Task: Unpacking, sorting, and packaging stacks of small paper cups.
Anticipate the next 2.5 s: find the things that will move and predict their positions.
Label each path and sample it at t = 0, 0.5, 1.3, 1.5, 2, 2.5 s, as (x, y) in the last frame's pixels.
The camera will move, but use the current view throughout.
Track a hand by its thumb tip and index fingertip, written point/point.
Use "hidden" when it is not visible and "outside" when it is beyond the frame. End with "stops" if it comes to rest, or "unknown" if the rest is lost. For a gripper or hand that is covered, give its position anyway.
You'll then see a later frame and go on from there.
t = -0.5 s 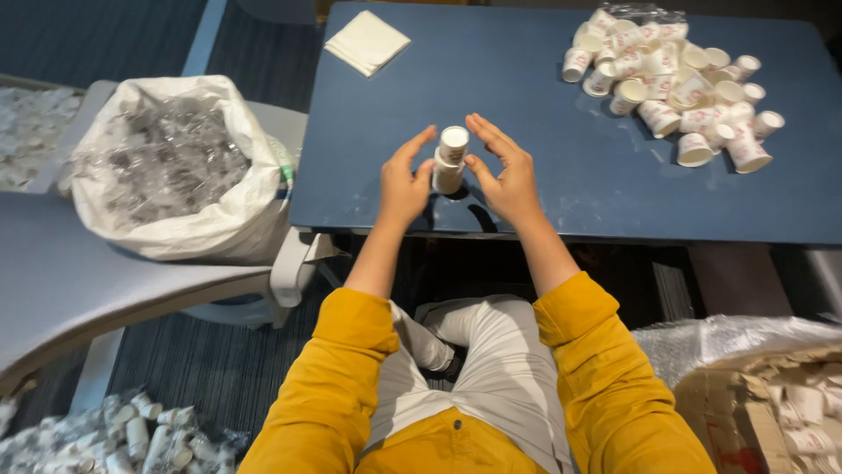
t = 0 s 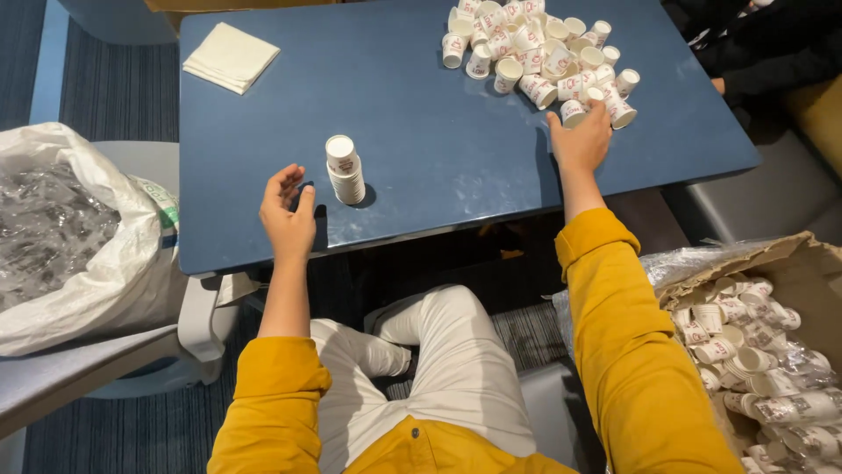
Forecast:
small white paper cup with red print: (572, 113) (533, 139) (328, 132) (331, 140) (338, 152) (333, 150)
left hand: (307, 187)/(296, 166) (308, 188)/(303, 174) (323, 144)/(313, 119) (325, 152)/(315, 129) (331, 162)/(321, 144) (353, 191)/(309, 146)
right hand: (553, 117)/(591, 101) (537, 144)/(536, 132) (339, 148)/(335, 109) (346, 150)/(337, 116) (350, 159)/(339, 134) (433, 137)/(442, 106)

